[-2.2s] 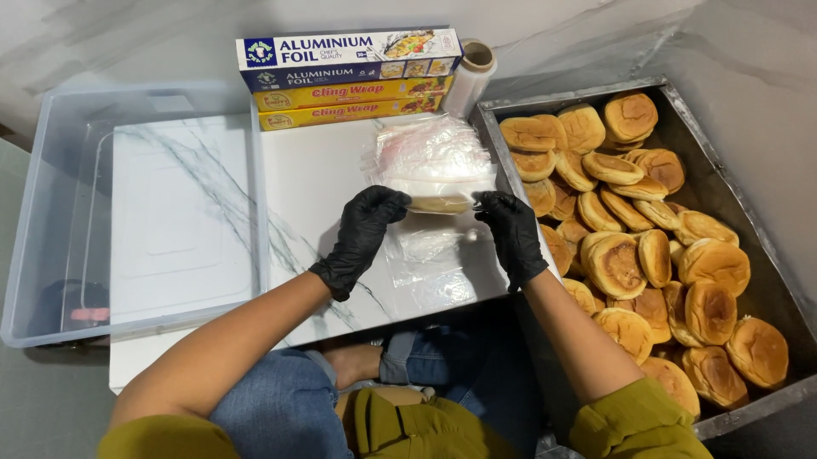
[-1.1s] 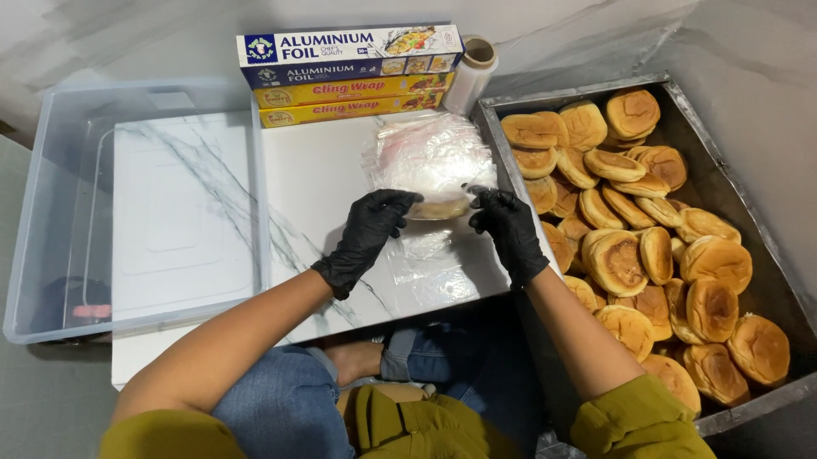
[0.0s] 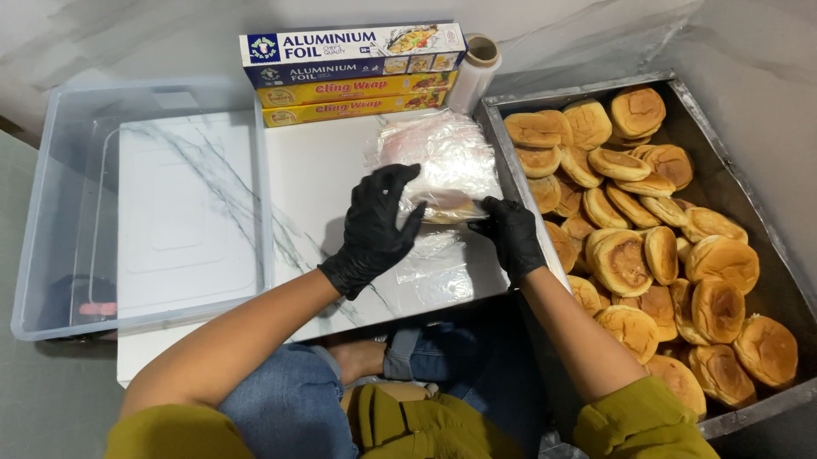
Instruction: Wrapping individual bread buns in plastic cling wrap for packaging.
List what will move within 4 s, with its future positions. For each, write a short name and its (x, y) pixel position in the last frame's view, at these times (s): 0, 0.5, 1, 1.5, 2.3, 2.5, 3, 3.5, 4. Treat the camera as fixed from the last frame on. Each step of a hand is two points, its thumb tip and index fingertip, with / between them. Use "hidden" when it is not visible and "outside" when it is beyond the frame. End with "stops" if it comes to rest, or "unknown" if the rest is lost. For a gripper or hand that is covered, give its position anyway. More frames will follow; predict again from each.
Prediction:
bread bun in a clear plastic bag: (444, 208) (454, 206) (447, 210) (424, 240) (420, 225) (416, 217) (418, 219) (424, 227) (433, 218)
left hand: (423, 205)/(422, 174) (442, 207)/(462, 195) (443, 224)/(451, 189) (433, 236)/(430, 211) (422, 220)/(416, 195) (418, 215)/(412, 190) (420, 214)/(412, 192) (426, 222)/(420, 198) (430, 208)/(427, 187)
right hand: (478, 197)/(486, 205) (482, 195)/(487, 202) (485, 191)/(475, 181) (465, 195)/(462, 199) (455, 211)/(457, 210) (455, 208)/(463, 203) (453, 208)/(457, 199) (455, 206)/(464, 201) (514, 172)/(482, 174)

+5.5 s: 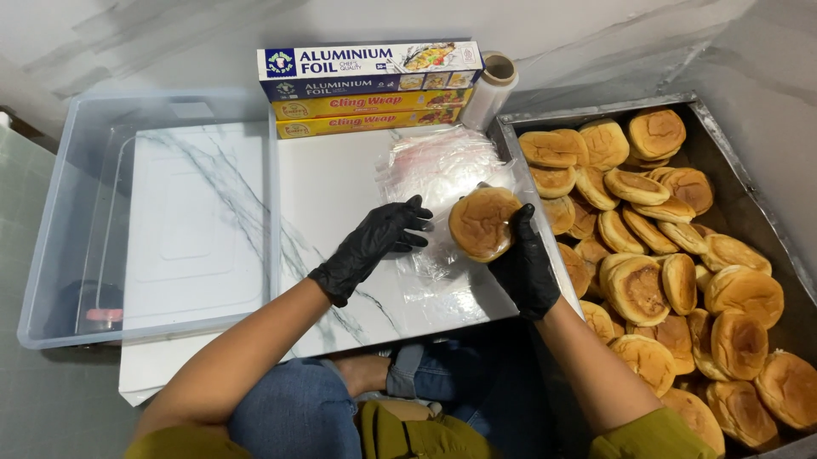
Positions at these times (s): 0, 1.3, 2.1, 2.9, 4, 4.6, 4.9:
left hand: (420, 203)/(431, 212) (441, 226)/(436, 223) (432, 222)/(433, 219) (451, 242)/(447, 242) (449, 220)/(440, 212) (416, 211)/(415, 222) (433, 213)/(426, 203)
right hand: (521, 188)/(488, 192) (514, 193)/(475, 192) (529, 182)/(494, 188) (530, 179)/(498, 186) (527, 185)/(492, 192) (510, 188)/(480, 194) (501, 189)/(473, 196)

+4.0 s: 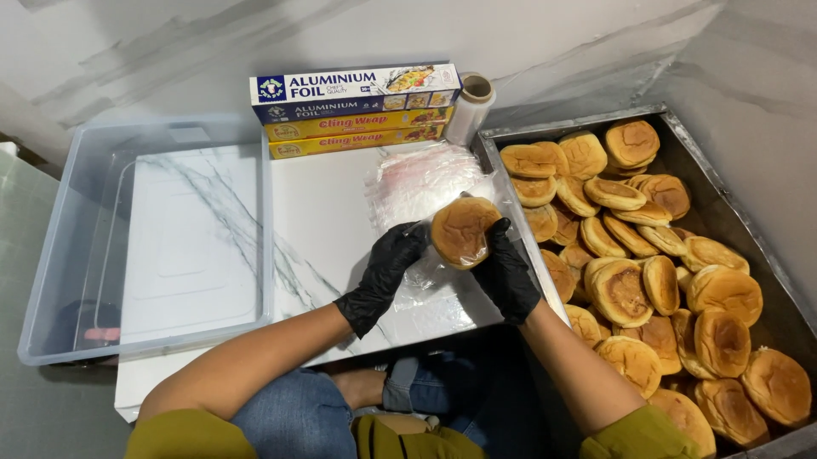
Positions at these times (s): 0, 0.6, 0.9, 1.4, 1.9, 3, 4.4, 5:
bread bun in a clear plastic bag: (466, 231) (462, 232) (457, 237) (445, 251) (442, 261) (435, 273) (202, 152) (216, 137)
left hand: (433, 229)/(426, 223) (403, 223)/(402, 233) (418, 223)/(411, 215) (449, 250)/(435, 227) (448, 261)/(435, 242) (444, 271)/(431, 253) (188, 154)/(190, 128) (205, 141)/(212, 129)
right hand: (500, 192)/(470, 201) (485, 196)/(460, 203) (477, 197)/(454, 205) (453, 222)/(440, 214) (476, 217)/(468, 213) (465, 231)/(467, 223) (454, 239)/(453, 227) (457, 243)/(449, 233)

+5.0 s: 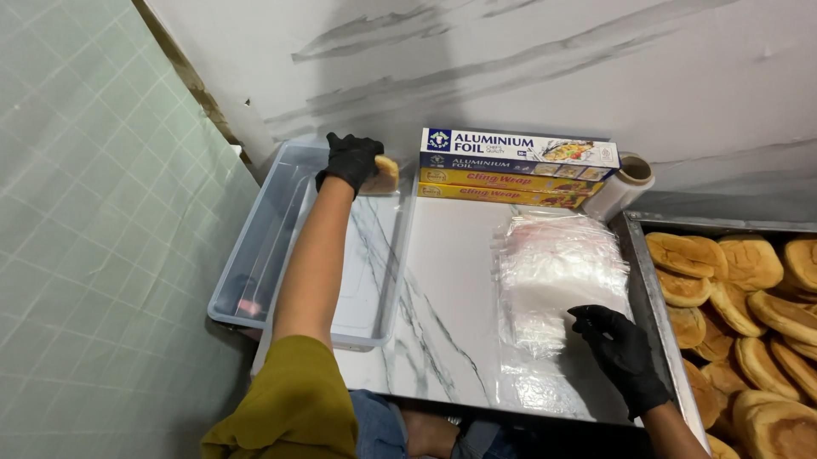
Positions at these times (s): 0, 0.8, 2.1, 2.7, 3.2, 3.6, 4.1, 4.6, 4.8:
empty clear plastic zip bag: hidden hidden hidden (560, 296) (577, 311) (582, 311) (556, 314) (561, 331) (561, 334)
left hand: (368, 174)/(375, 166) (373, 161)/(381, 155) (414, 181)/(405, 186) (554, 325)/(566, 291) (544, 305)/(552, 288) (561, 356)/(578, 349) (562, 360)/(566, 314) (558, 311)/(556, 285) (552, 308)/(548, 291)
right hand: (581, 324)/(574, 311) (572, 329)/(563, 315) (570, 322)/(564, 310) (614, 302)/(609, 294) (642, 298)/(628, 292) (663, 299)/(589, 288) (609, 313)/(608, 302) (598, 316)/(604, 309) (596, 313)/(600, 308)

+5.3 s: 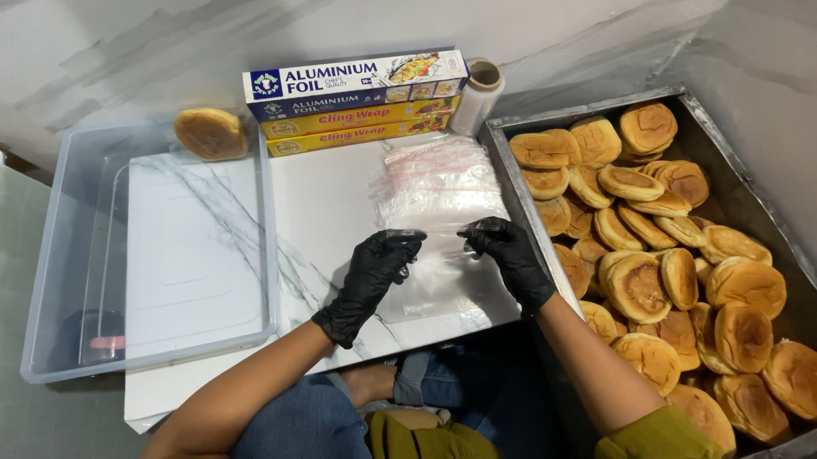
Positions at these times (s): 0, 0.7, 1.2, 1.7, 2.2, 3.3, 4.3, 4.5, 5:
empty clear plastic zip bag: (440, 268) (444, 270) (444, 269) (440, 273) (454, 265) (456, 281) (448, 280) (440, 274) (437, 307)
left hand: (421, 243)/(415, 234) (426, 247)/(424, 237) (422, 247)/(423, 239) (406, 234)/(408, 234) (436, 269)/(435, 259) (427, 253)/(419, 227) (417, 248)/(411, 243) (406, 241)/(399, 238) (442, 275)/(454, 259)
right hand: (467, 233)/(468, 227) (472, 223)/(477, 219) (488, 221)/(475, 207) (460, 239)/(461, 229) (481, 221)/(487, 212) (468, 233)/(471, 228) (471, 230)/(475, 221) (478, 223)/(489, 201) (473, 278)/(439, 227)

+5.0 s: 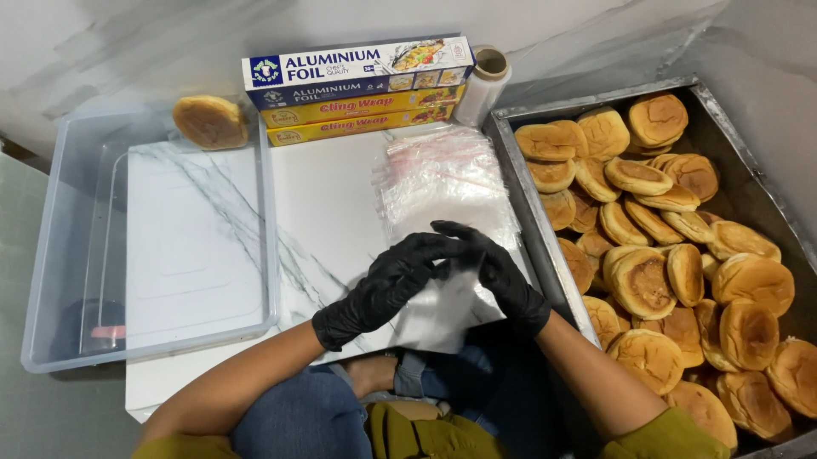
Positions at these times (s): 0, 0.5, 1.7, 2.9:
empty clear plastic zip bag: (440, 300) (448, 271) (453, 288) (463, 279)
left hand: (446, 267)/(458, 251) (433, 252)/(414, 208) (431, 253)/(423, 248) (414, 255)/(414, 253)
right hand: (477, 271)/(443, 218) (467, 247)/(452, 212) (473, 234)/(477, 233) (483, 236)/(481, 233)

